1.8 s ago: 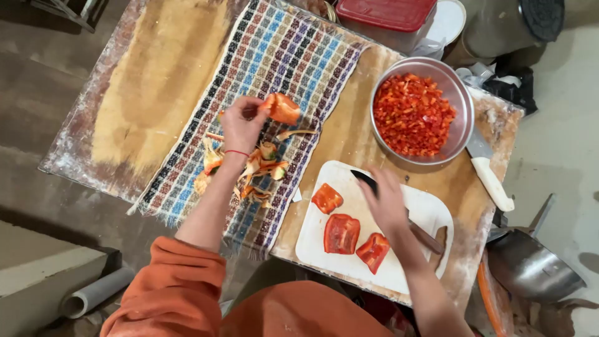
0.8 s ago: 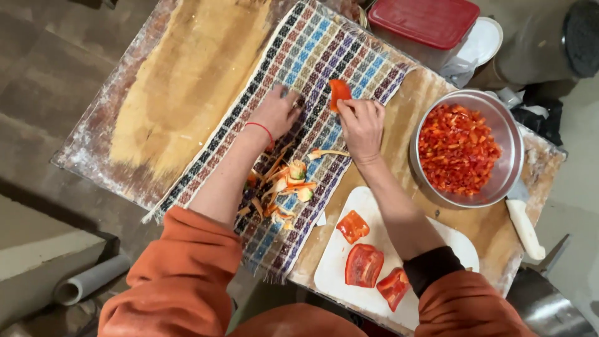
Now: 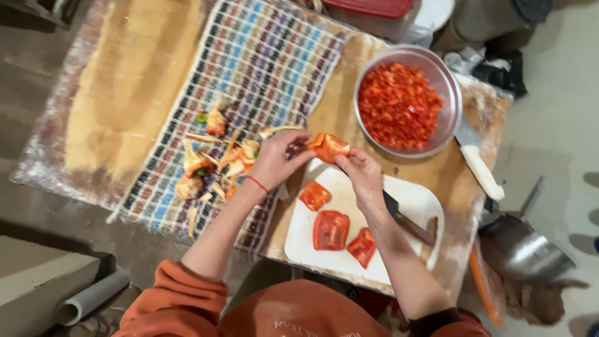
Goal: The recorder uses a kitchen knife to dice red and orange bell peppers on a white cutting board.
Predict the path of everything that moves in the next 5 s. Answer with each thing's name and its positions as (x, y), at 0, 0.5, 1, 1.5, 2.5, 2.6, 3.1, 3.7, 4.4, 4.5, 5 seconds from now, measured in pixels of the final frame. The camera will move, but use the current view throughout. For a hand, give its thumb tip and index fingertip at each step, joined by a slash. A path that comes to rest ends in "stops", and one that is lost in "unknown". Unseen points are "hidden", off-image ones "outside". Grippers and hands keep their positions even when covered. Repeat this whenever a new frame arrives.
black-bladed kitchen knife with brown handle: (399, 216) (389, 213) (411, 238) (407, 239) (394, 233) (394, 237) (384, 227) (389, 237) (388, 242) (390, 244) (371, 227)
orange-red bell pepper piece: (328, 147) (373, 220) stops
left hand: (312, 153)/(307, 137) (358, 217)/(357, 213) (365, 242)/(368, 229) (376, 270)/(376, 227) (375, 278)/(374, 231) (374, 278)/(374, 232) (373, 276)/(372, 230) (369, 274)/(368, 232) (370, 279)/(366, 232) stops
right hand: (340, 157)/(338, 150) (399, 241)/(404, 218) (425, 258)/(429, 247) (421, 259)/(427, 252) (407, 250)/(416, 248) (409, 254)/(419, 252) (396, 241)/(405, 240) (403, 254)/(413, 253) (403, 260)/(412, 258) (402, 260)/(412, 260) (384, 242)/(392, 240)

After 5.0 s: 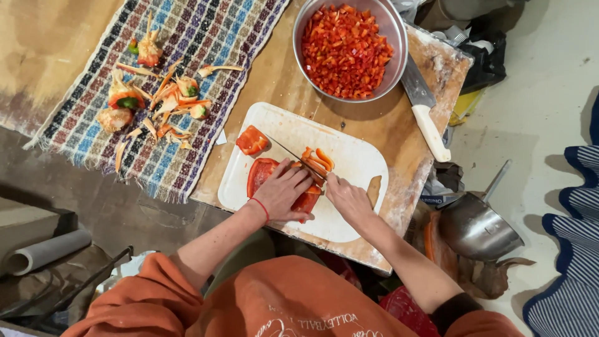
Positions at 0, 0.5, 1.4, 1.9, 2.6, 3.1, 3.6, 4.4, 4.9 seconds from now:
black-bladed kitchen knife with brown handle: (317, 173) (334, 192) (324, 178) (374, 191) (359, 189) (354, 184) (358, 185) (350, 190) (347, 184)
orange-red bell pepper piece: (314, 167) (313, 166) (315, 164) (321, 166) (335, 160) stops
left hand: (312, 219)/(310, 176) (310, 207)/(307, 178) (312, 195)/(304, 178) (312, 175)/(332, 155) (335, 175)/(330, 151) (326, 174)/(328, 155) (330, 161)/(310, 140) (332, 181)/(330, 168) (322, 173)/(326, 165)
right hand: (329, 187)/(336, 184) (347, 206)/(355, 206) (334, 191)/(341, 187) (376, 212)/(384, 209) (363, 207)/(371, 204) (357, 203)/(366, 201) (360, 205)/(369, 203) (350, 209)/(359, 208) (347, 201)/(355, 201)

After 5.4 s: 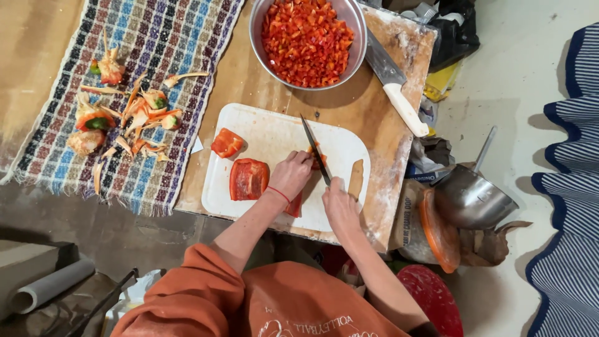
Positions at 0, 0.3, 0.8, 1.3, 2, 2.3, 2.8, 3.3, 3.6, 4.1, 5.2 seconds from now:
black-bladed kitchen knife with brown handle: (325, 174) (326, 170) (320, 174) (318, 178) (315, 181) (314, 172) (312, 182) stops
left hand: (307, 170)/(309, 164) (309, 174)/(307, 158) (304, 174)/(304, 164) (304, 172)/(302, 165) (297, 171)/(299, 163) (298, 174)/(298, 164) (297, 178)/(298, 168) (297, 174)/(296, 165) (302, 175)/(295, 161) (300, 173)/(295, 165) (297, 175)/(295, 162)
right hand: (326, 189)/(334, 188) (330, 192)/(338, 191) (322, 190)/(331, 188) (322, 197)/(329, 195) (318, 201)/(326, 198) (317, 193)/(325, 190) (313, 202)/(321, 202) stops

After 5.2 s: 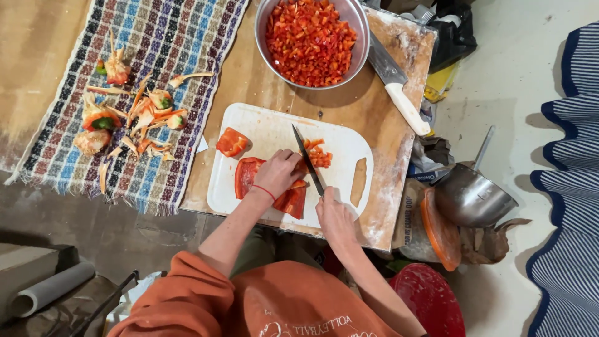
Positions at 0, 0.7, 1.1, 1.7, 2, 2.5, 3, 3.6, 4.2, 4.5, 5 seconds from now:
black-bladed kitchen knife with brown handle: (316, 182) (312, 181) (310, 173) (308, 177) (310, 180) (306, 178) (337, 184) (325, 191) (329, 182) (322, 188) (316, 183)
left hand: (300, 173)/(298, 161) (299, 173)/(298, 166) (302, 176)/(293, 164) (293, 171)/(293, 166) (295, 172)/(292, 167) (292, 170)/(290, 168) (308, 167)/(311, 162) (305, 176)/(308, 172) (302, 166)/(302, 161) (296, 161)/(293, 153) (298, 162)/(294, 156)
right hand: (320, 201)/(328, 198) (317, 200)/(325, 198) (315, 191)/(322, 188) (312, 194)/(319, 190) (316, 199)/(324, 197) (312, 193)/(318, 190) (341, 206)/(350, 202) (332, 209)/(339, 207) (333, 202)/(342, 197) (329, 207)/(338, 203) (322, 202)/(329, 198)

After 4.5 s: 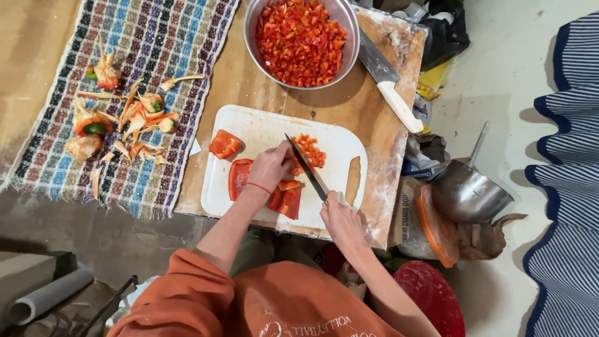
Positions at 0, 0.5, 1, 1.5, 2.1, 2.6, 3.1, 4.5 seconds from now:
black-bladed kitchen knife with brown handle: (316, 186) (310, 182) (336, 186) (330, 192) (334, 175) (329, 194) (327, 196) (319, 194)
tapered red bell pepper piece: (286, 199) (286, 199) (286, 199) (290, 198) (295, 189) (299, 186) stops
left hand: (290, 161)/(286, 153) (291, 161)/(287, 155) (299, 148)/(303, 144) (285, 196)/(282, 183) (288, 190)/(277, 183) (289, 208)/(300, 194) stops
right hand: (324, 205)/(333, 201) (316, 200)/(323, 196) (342, 207)/(351, 203) (339, 211)/(346, 205) (344, 188)/(351, 183) (340, 212)/(349, 208) (339, 213)/(347, 209) (330, 211)/(338, 209)

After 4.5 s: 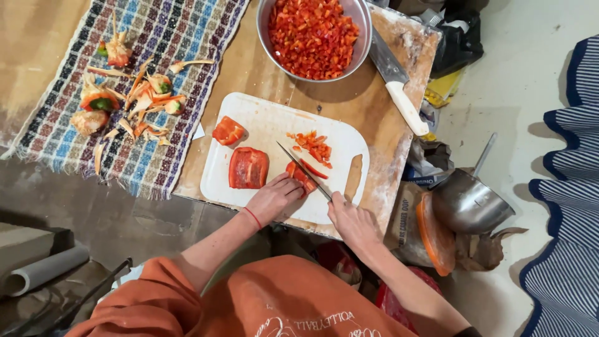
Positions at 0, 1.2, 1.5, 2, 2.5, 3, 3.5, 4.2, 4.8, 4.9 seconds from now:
black-bladed kitchen knife with brown handle: (322, 188) (319, 195) (316, 197) (319, 202) (314, 201) (309, 195) (315, 202) (304, 194) (305, 199) (300, 192)
left hand: (289, 198)/(300, 191) (289, 204)/(301, 193) (290, 202)/(302, 193) (289, 201)/(298, 194) (283, 200)/(289, 194) stops
right hand: (331, 205)/(340, 204) (329, 214)/(338, 212) (324, 214)/(333, 211) (329, 217)/(336, 216) (322, 218)/(330, 215) (314, 213)/(323, 210) (322, 221)/(331, 215) (310, 212)/(319, 207) (310, 215)/(319, 211) (306, 209)/(314, 202)

